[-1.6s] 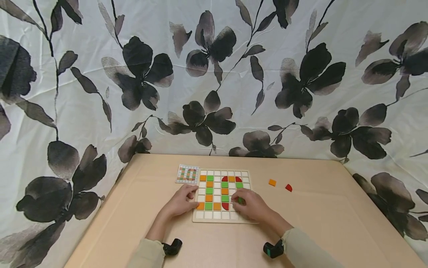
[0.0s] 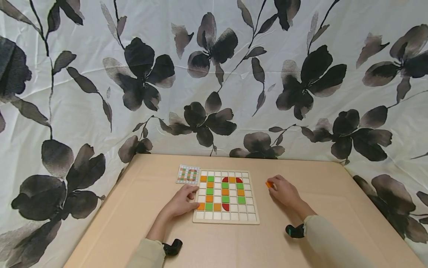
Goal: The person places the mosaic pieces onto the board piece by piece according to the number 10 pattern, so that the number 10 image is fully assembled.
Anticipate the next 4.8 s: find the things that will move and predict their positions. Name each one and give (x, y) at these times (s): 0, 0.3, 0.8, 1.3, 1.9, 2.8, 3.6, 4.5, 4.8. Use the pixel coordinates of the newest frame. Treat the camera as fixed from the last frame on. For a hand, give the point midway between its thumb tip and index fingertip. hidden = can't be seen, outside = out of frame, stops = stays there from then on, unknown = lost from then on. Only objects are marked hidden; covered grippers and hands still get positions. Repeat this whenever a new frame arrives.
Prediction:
orange square mosaic piece: (270, 185) (267, 188) (256, 194) (238, 204) (233, 207) stops
red quarter-circle mosaic piece: (289, 189) (289, 189) (289, 189) (289, 189) (289, 189) (289, 189) (289, 188) (285, 190) (277, 192)
right hand: (268, 187) (268, 191) (256, 197) (239, 207) (233, 211) (253, 201) (284, 191) (283, 192) (275, 195)

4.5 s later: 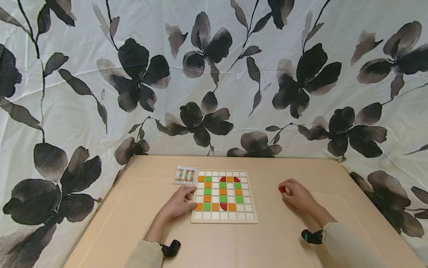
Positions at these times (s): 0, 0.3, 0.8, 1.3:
red quarter-circle mosaic piece: (282, 190) (274, 192) (254, 201) (243, 208)
right hand: (281, 192) (273, 194) (252, 205) (240, 212)

